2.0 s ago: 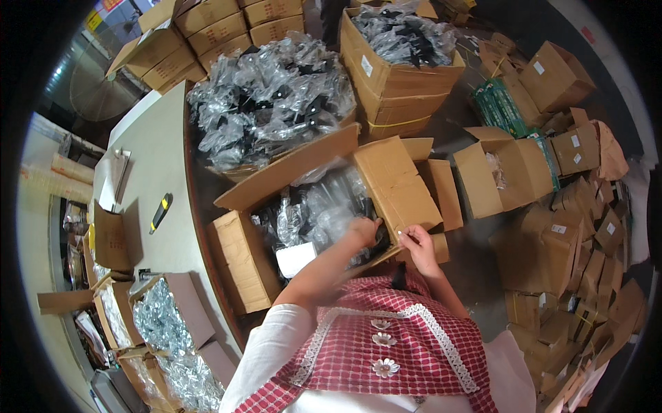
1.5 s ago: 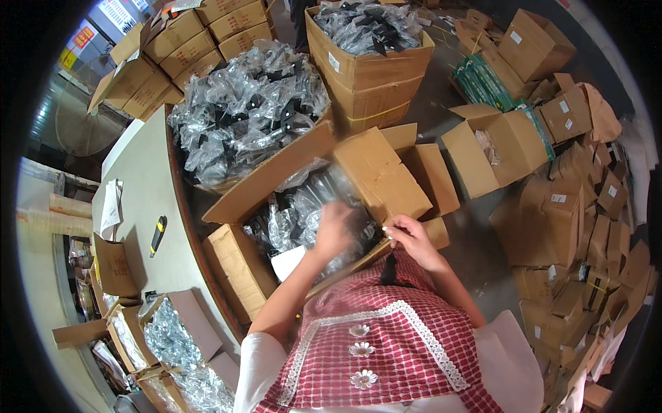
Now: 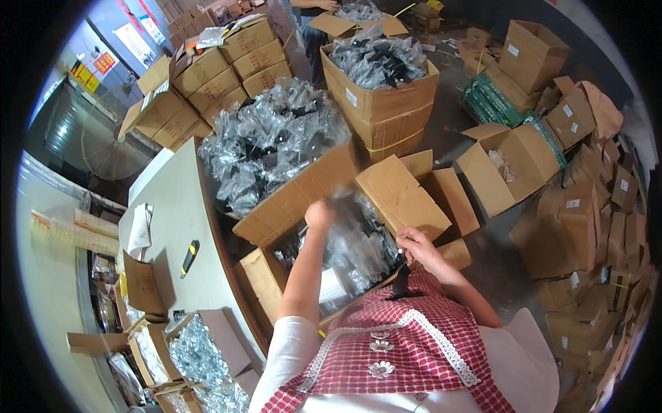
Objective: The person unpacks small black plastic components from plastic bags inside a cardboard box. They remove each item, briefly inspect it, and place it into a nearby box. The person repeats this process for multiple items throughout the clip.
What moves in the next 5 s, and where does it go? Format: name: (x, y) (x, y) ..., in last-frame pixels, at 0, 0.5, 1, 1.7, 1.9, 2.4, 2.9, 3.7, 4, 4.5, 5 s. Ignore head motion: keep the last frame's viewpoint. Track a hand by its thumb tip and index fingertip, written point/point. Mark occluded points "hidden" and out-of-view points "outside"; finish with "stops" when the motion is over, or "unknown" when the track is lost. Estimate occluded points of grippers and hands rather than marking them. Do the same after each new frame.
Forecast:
black tube leg with square plate: hidden (339, 217) (341, 242) (338, 254) (340, 256) (318, 250) (351, 243) (355, 249) (356, 251) (366, 249) (441, 268)
clear plastic bag: hidden (368, 206) (373, 234) (367, 247) (366, 249) (378, 237) (380, 243) (379, 242) (382, 238) (391, 259) (446, 278)
left hand: (333, 202)/(325, 206) (359, 218)/(355, 224) (358, 239)/(355, 237) (354, 252)/(353, 250) (354, 257)/(354, 252) (314, 232)/(321, 233) (318, 231)/(335, 224) (332, 233)/(342, 230) (327, 232)/(340, 227) (387, 251)/(381, 230) (434, 279)/(445, 261)
right hand: (398, 239)/(396, 238) (398, 211)/(393, 214) (385, 228)/(392, 237) (376, 252)/(386, 251) (378, 251)/(386, 248) (378, 251)/(384, 246) (378, 248)/(381, 250) (385, 239)/(386, 241) (376, 249)/(378, 251) (388, 245)/(385, 246) (456, 263)/(456, 268)

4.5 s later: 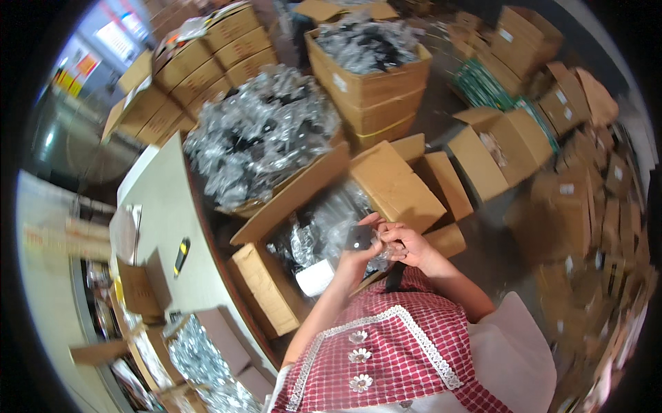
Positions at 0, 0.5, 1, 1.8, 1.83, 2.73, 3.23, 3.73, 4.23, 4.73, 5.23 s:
black tube leg with square plate: (362, 240) (438, 255) (422, 222) (417, 229) (418, 226) hidden hidden hidden hidden hidden hidden
clear plastic bag: (388, 249) (443, 265) (421, 213) (413, 226) (414, 226) hidden hidden hidden hidden hidden hidden
black tube leg with square plate: hidden hidden hidden hidden hidden hidden hidden hidden (321, 212) (375, 244) (363, 252)
clear plastic bag: hidden hidden hidden hidden hidden (434, 244) (424, 226) (435, 239) (401, 238) (398, 239) (381, 258)
left hand: (383, 242)/(377, 219) (431, 267)/(441, 248) (423, 228)/(424, 219) (416, 234)/(412, 237) (418, 235)/(414, 239) (390, 294)/(397, 279) (347, 210)/(344, 208) (336, 202)/(335, 209) (334, 216)/(331, 208) (377, 252)/(375, 240) (382, 259)/(376, 227)
right hand: (384, 235)/(381, 237) (453, 250)/(453, 256) (472, 242)/(471, 245) (483, 279)/(480, 282) (484, 274)/(481, 277) (442, 246)/(452, 253) (426, 223)/(437, 233) (435, 232)/(439, 246) (401, 231)/(406, 242) (401, 227)/(402, 240) (379, 236)/(375, 246)

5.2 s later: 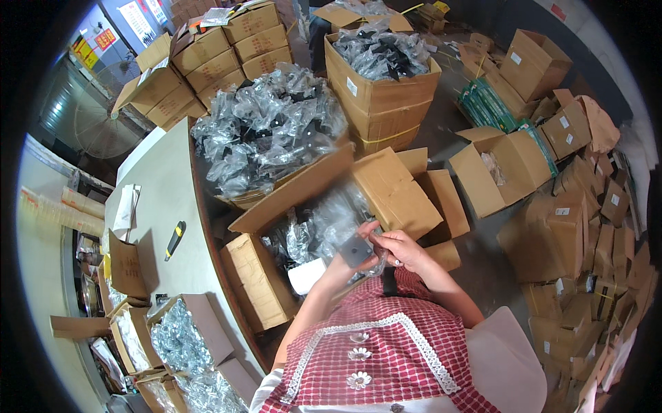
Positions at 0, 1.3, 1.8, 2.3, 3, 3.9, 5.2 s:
white sticker sheet: (307, 276) (307, 276) (307, 276) (307, 276) (309, 278) (309, 292) (323, 270)
black tube leg with square plate: (358, 251) (382, 253) (409, 236) (440, 222) hidden hidden hidden
clear plastic bag: (375, 258) (391, 263) (398, 245) (435, 231) hidden hidden hidden
left hand: (376, 258)/(373, 228) (387, 265)/(390, 236) (395, 262)/(396, 218) (332, 297)/(324, 283) (300, 292)/(282, 283) (305, 290)/(300, 282) (320, 265)/(320, 266)
right hand: (375, 236)/(370, 246) (399, 241)/(406, 227) (405, 243)/(405, 225) (439, 227)/(438, 222) (440, 228)/(440, 224) (322, 279)/(319, 270) (338, 259)/(333, 257)

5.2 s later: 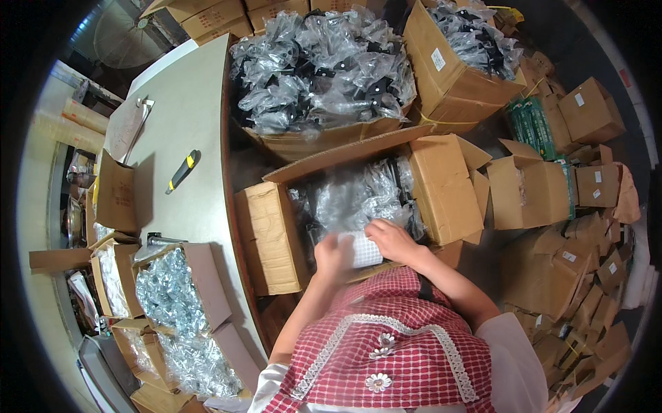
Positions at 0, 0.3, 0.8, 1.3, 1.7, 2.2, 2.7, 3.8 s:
white sticker sheet: (361, 249) (379, 183) stops
black leg in clear plastic bag: hidden hidden hidden hidden hidden hidden (373, 268) (356, 261)
left hand: (351, 238)/(347, 237) (337, 205)/(330, 205) (347, 188)/(349, 179) (327, 213)/(340, 203) (334, 195)/(340, 183) (319, 208)/(331, 188) (354, 253)/(364, 253) (335, 227)/(342, 226)
right hand: (372, 237)/(368, 233) (400, 227)/(401, 221) (415, 225)/(417, 221) (430, 208)/(431, 207) (436, 212)/(437, 210) (431, 207)/(430, 206) (391, 217)/(390, 215) (351, 248)/(349, 244)

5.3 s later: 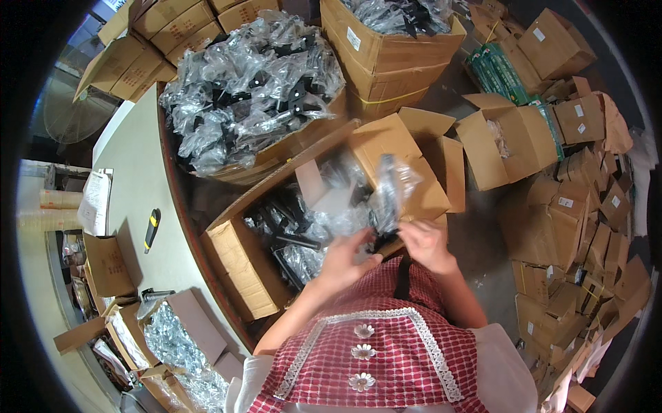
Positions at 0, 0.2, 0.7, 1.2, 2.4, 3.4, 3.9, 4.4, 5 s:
black leg in clear plastic bag: (390, 196) (452, 183) hidden hidden hidden hidden hidden hidden hidden
black tube leg with square plate: (297, 242) (297, 242) (297, 242) (299, 237) (304, 259) (328, 245) (329, 249) (329, 245) (323, 259)
clear plastic bag: hidden hidden hidden hidden (283, 288) (306, 268) stops
left hand: (375, 260)/(367, 239) (339, 266)/(333, 259) (295, 267)/(281, 257) (300, 231)/(300, 242) (314, 267)/(301, 256) (304, 272)/(290, 241) (304, 259)/(298, 242) (304, 258)/(311, 250) (306, 270)/(309, 267)
right hand: (405, 230)/(403, 224) (445, 201)/(450, 204) (434, 200)/(430, 201) (457, 178)/(457, 169) (315, 244)/(315, 238) (357, 210)/(351, 211) (360, 211)/(352, 212) (358, 211)/(351, 212) (337, 238)/(332, 236)

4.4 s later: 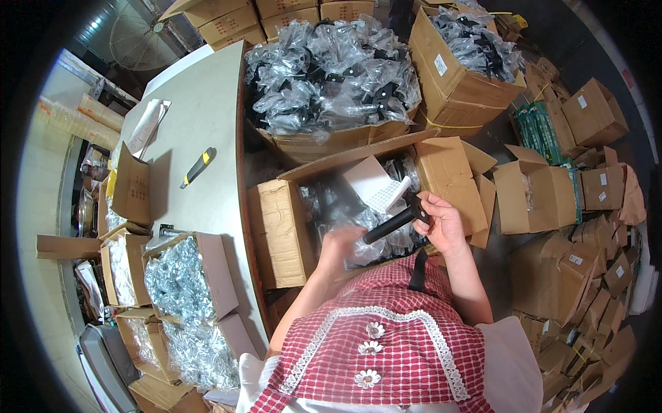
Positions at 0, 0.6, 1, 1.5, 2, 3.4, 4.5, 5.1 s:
white sticker sheet: (375, 184) (375, 184) (375, 184) (375, 184) (375, 184) (346, 218) (366, 202) (420, 209)
black tube leg with square plate: (393, 222) (383, 234) (376, 243) (409, 251) (499, 221) hidden hidden hidden
clear plastic bag: (360, 245) (355, 250) (364, 251) (397, 248) (491, 207) hidden hidden hidden
left hand: (356, 235)/(363, 230) (351, 249)/(354, 247) (360, 239)/(367, 240) (387, 232)/(393, 234) (453, 222)/(455, 220) (318, 217)/(333, 216) (344, 245)/(341, 231) (303, 69)/(304, 62)
right hand: (425, 199)/(418, 199) (402, 218)/(396, 216) (388, 246)/(378, 223) (412, 256)/(403, 215) (500, 230)/(499, 228) (376, 214)/(365, 179) (373, 201)/(377, 190) (426, 206)/(429, 196)

